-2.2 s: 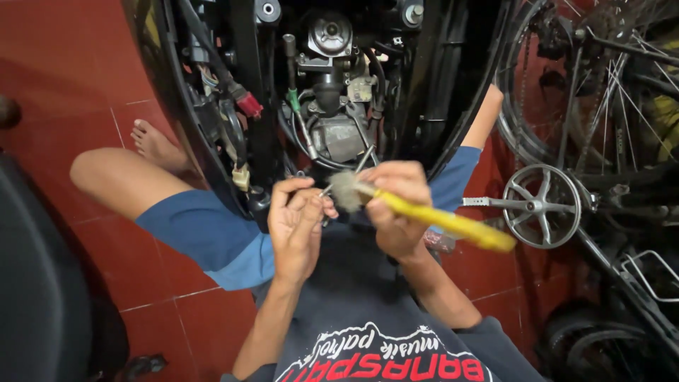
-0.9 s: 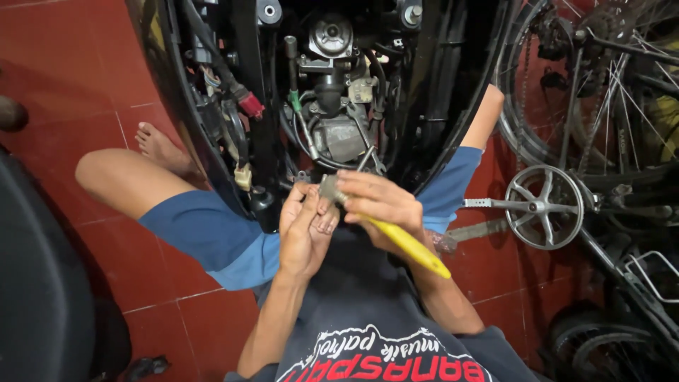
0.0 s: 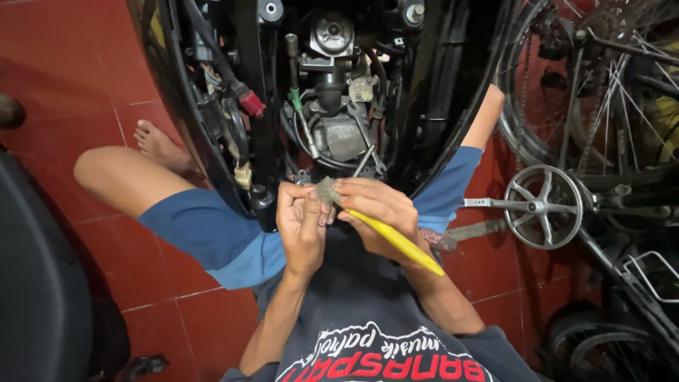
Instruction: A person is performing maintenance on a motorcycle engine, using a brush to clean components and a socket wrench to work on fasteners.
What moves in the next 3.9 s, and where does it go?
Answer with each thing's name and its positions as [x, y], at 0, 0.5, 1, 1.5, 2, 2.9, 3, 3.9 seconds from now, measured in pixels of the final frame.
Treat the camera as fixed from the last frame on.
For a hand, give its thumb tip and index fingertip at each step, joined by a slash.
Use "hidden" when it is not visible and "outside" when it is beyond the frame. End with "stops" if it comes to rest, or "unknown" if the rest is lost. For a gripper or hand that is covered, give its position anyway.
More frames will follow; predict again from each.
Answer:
yellow-handled paintbrush: [377, 226] [376, 234] [376, 236] [381, 222] [383, 240] [469, 216] [448, 220] [415, 214]
small silver bolt: hidden hidden hidden [330, 201] [339, 204] [354, 211] [352, 211] hidden
left hand: [311, 193]/[312, 191] [312, 195]/[313, 195] [311, 194]/[316, 190] [320, 205]/[323, 197] [332, 206]/[328, 206] [346, 218]/[348, 215] [344, 218]/[346, 213] [338, 206]/[350, 212]
right hand: [338, 210]/[341, 202] [339, 218]/[340, 209] [340, 217]/[338, 209] [345, 208]/[346, 200] [345, 219]/[351, 208] [431, 193]/[430, 197] [408, 199]/[408, 199] [378, 197]/[377, 203]

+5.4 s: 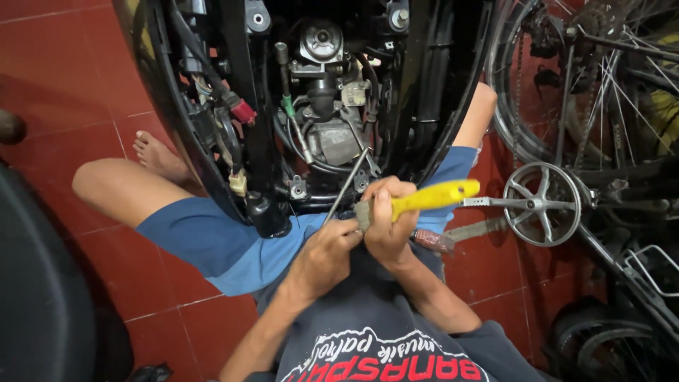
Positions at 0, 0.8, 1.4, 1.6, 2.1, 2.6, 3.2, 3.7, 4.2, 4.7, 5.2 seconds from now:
yellow-handled paintbrush: [412, 202] [418, 182] [346, 146] [342, 150] [349, 153] [349, 153] [349, 153] [349, 153] [349, 153] [341, 159] [330, 156]
small silver bolt: hidden [314, 197] [291, 181] [291, 182] [320, 155] [355, 103] hidden hidden hidden hidden hidden
left hand: [358, 232]/[365, 228] [306, 197]/[312, 196] [286, 186]/[284, 174] [283, 182]/[279, 163] [303, 153]/[319, 152] [337, 104]/[357, 104] outside outside [336, 97]/[347, 73] [344, 161]/[345, 142] [319, 153]/[340, 139]
right hand: [383, 192]/[377, 198] [380, 177]/[388, 157] [357, 170]/[355, 148] [352, 177]/[351, 156] [355, 145]/[347, 125] [364, 101]/[357, 94] unknown

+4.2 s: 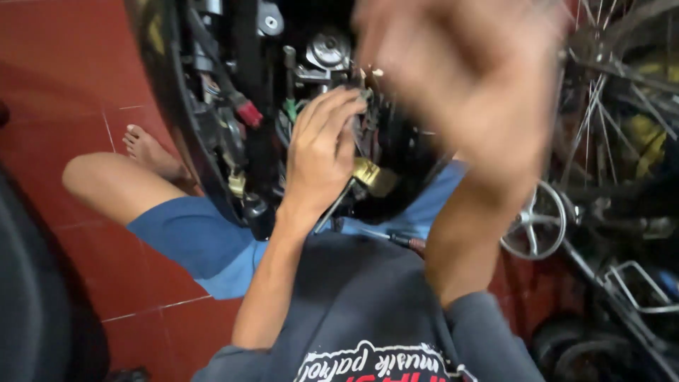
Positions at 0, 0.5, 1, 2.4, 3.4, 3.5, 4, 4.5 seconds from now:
yellow-handled paintbrush: [360, 168] [350, 181] [341, 179] [376, 114] [360, 168] [358, 166] [348, 172] [361, 175]
Y-shaped socket wrench with green center: [291, 108] [291, 108] [291, 108] [291, 108] [291, 108] [291, 108] [303, 143] [302, 151]
left hand: [350, 126]/[362, 105] [354, 183]/[354, 164] [330, 177]/[351, 163] [337, 120]/[303, 77] [318, 154]/[320, 135] [317, 150]/[314, 123] [306, 135]/[285, 96] [302, 143]/[292, 108]
right hand: [370, 51]/[371, 6] [366, 203]/[367, 197] [373, 203]/[364, 201] [396, 127]/[408, 119] [374, 181]/[381, 169] [373, 185]/[376, 166] [361, 185]/[362, 165] [326, 164]/[329, 147]

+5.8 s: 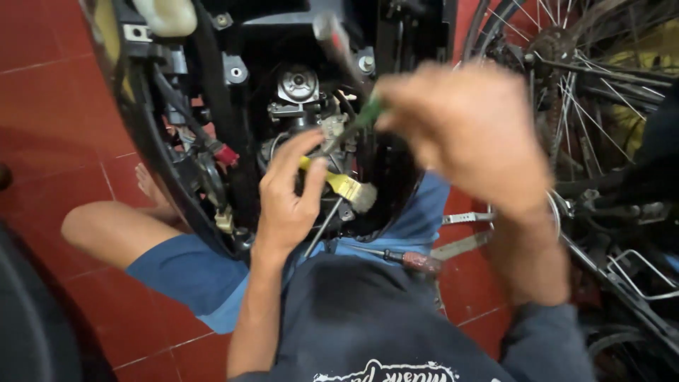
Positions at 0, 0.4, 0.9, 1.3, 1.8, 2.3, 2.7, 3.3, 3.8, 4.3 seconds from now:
Y-shaped socket wrench with green center: [369, 110] [421, 4] outside [405, 38] [430, 1] [450, 19] [434, 19] [412, 21] [473, 3] [432, 31]
left hand: [322, 165]/[321, 137] [387, 89]/[369, 41] [378, 68]/[376, 50] [378, 73]/[367, 51] [380, 73]/[378, 55] [379, 73]/[382, 53] [378, 71]/[377, 51] [376, 75]/[375, 54] [378, 72]/[378, 53] [374, 79]/[377, 55]
right hand: [401, 120]/[381, 96] [437, 15]/outside [436, 6]/outside [437, 23]/[410, 17] [462, 11]/[450, 2] [422, 36]/[435, 14] [408, 31]/[424, 11] [379, 34]/[405, 21] [459, 16]/outside [431, 46]/[431, 21]

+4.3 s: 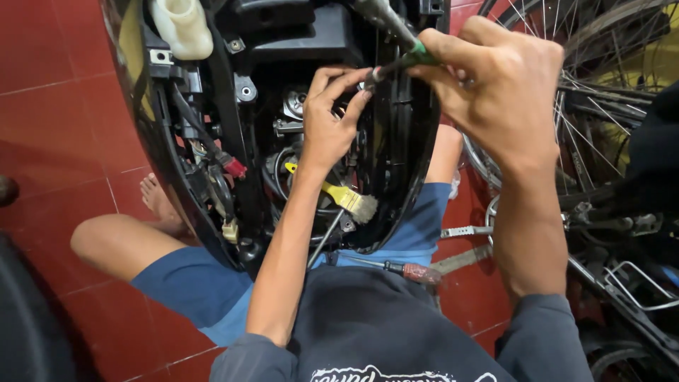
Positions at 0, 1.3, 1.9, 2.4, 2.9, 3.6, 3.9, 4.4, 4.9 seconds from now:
Y-shaped socket wrench with green center: [418, 53] [400, 45] [405, 41] [408, 54] [416, 42] [408, 30] [403, 30] stops
left hand: [367, 95]/[370, 74] [384, 75]/[383, 48] outside outside outside [376, 87]/[378, 59] [378, 86]/[378, 63] stops
right hand: [418, 65]/[417, 43] [474, 62]/[472, 34] [476, 57]/[514, 10] unknown

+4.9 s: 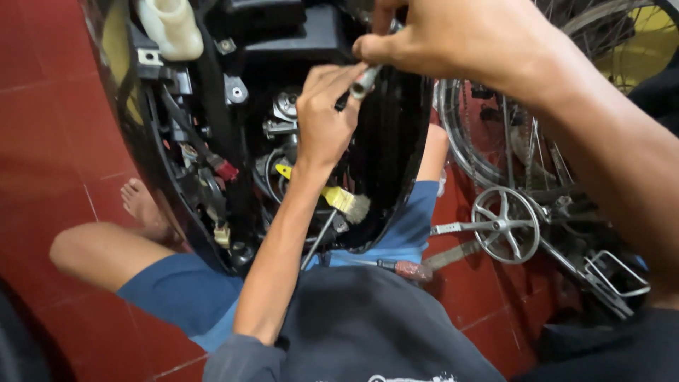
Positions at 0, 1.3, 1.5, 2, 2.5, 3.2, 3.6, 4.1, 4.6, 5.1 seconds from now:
Y-shaped socket wrench with green center: [389, 36] [393, 49] [396, 51] [383, 51] [398, 49] [390, 45] [383, 32] [400, 50] [383, 29] [405, 49]
left hand: [365, 90]/[368, 69] [365, 90]/[361, 63] [367, 90]/[362, 65] [367, 90]/[360, 66] [368, 93]/[363, 68] [362, 91]/[349, 56] [361, 94]/[354, 78] [363, 94]/[354, 73] stops
right hand: [365, 44]/[389, 33] [398, 81]/[395, 78] [422, 64]/[403, 46] [401, 38]/[376, 38] [408, 64]/[391, 37] [411, 65]/[405, 31] [396, 25]/[387, 16] [425, 58]/[391, 25] [395, 27]/[402, 39] [411, 63]/[403, 31]

